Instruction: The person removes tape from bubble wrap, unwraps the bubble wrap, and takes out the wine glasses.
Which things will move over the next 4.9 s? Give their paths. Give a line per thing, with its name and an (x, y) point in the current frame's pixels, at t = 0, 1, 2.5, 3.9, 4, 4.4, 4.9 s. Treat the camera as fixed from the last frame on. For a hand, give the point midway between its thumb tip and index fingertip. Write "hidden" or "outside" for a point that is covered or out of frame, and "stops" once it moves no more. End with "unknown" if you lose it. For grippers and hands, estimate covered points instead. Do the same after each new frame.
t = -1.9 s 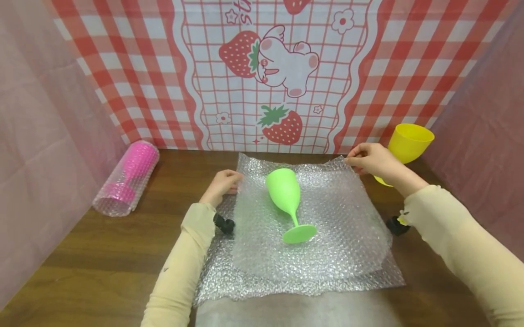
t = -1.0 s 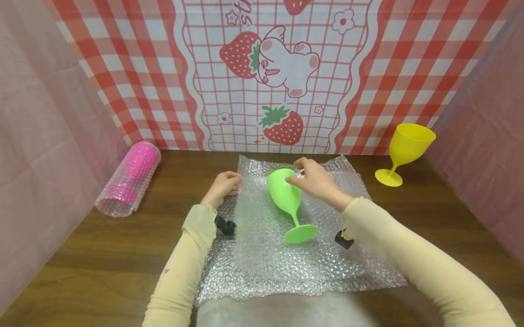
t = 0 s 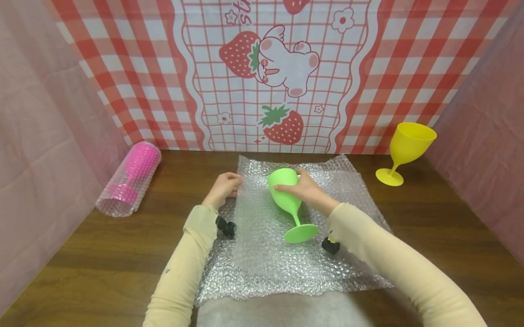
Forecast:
green plastic wine glass: (288, 199) (308, 182) (335, 168) (402, 143) (407, 146) (417, 155) (423, 165)
right hand: (291, 179) (318, 161) (349, 145) (420, 129) (423, 131) (431, 141) (437, 151)

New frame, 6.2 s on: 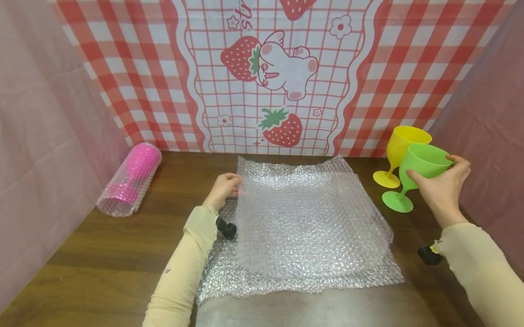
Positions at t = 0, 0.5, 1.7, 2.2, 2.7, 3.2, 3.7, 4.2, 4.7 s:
pink plastic wine glass: (136, 172) (136, 172) (136, 172) (136, 172) (136, 171) (137, 171) (146, 171) (165, 168) (194, 161)
clear bubble wrap sheet: (130, 180) (130, 180) (130, 180) (130, 180) (131, 179) (133, 177) (143, 177) (162, 175) (192, 169)
left hand: (247, 178) (240, 178) (189, 160) (156, 157) (135, 169) (134, 179) (143, 180) (162, 177) (189, 172)
right hand: (433, 160) (439, 149) (349, 131) (313, 147) (292, 158) (287, 163) (287, 163) (278, 163) (273, 163)

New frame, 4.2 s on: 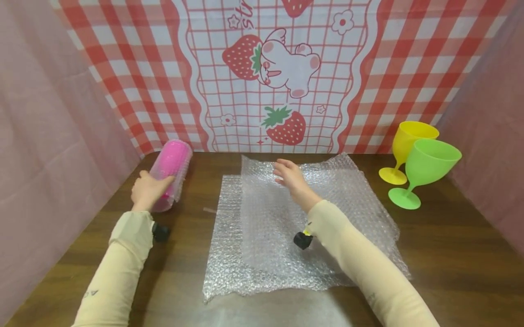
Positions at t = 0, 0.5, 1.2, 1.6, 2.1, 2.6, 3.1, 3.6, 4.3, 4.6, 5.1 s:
pink plastic wine glass: (169, 168) (197, 161) (240, 151) (261, 153) (282, 164) (293, 180) (300, 193) stops
clear bubble wrap sheet: (167, 175) (196, 168) (238, 159) (259, 162) (281, 173) (294, 191) (303, 204) (304, 207) stops
left hand: (167, 177) (193, 172) (233, 164) (252, 165) (277, 179) (289, 200) (289, 212) (281, 192) (300, 166) (298, 167) (295, 168)
right hand: (282, 162) (276, 161) (271, 157) (278, 153) (296, 158) (303, 175) (310, 182) (311, 190) (313, 175) (310, 176) (307, 176)

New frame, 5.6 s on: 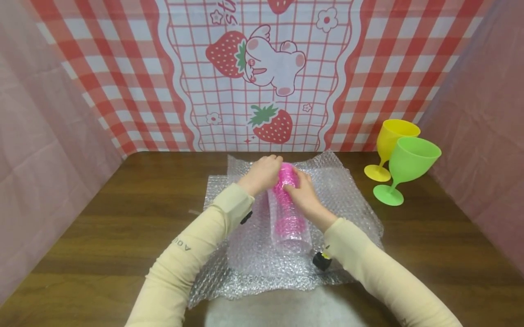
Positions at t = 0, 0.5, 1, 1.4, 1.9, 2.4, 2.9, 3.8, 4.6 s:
left hand: (282, 168) (281, 169) (282, 168) (282, 168) (279, 167) (273, 164) (273, 167) (275, 162) (270, 162)
right hand: (294, 176) (293, 176) (294, 176) (294, 176) (294, 176) (296, 177) (298, 177) (285, 163) (290, 164)

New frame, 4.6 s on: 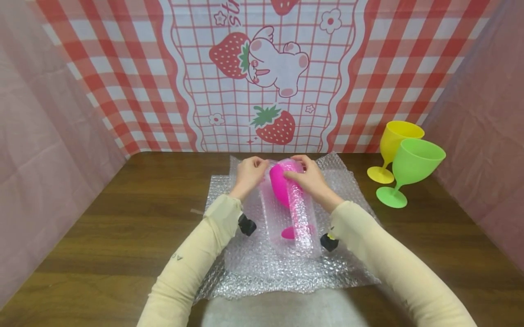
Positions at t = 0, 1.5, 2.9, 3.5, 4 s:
pink plastic wine glass: (287, 195) (297, 195) stops
left hand: (272, 163) (257, 166) (248, 171) (244, 176) (243, 181)
right hand: (293, 165) (313, 165) (326, 168) (336, 174) (341, 180)

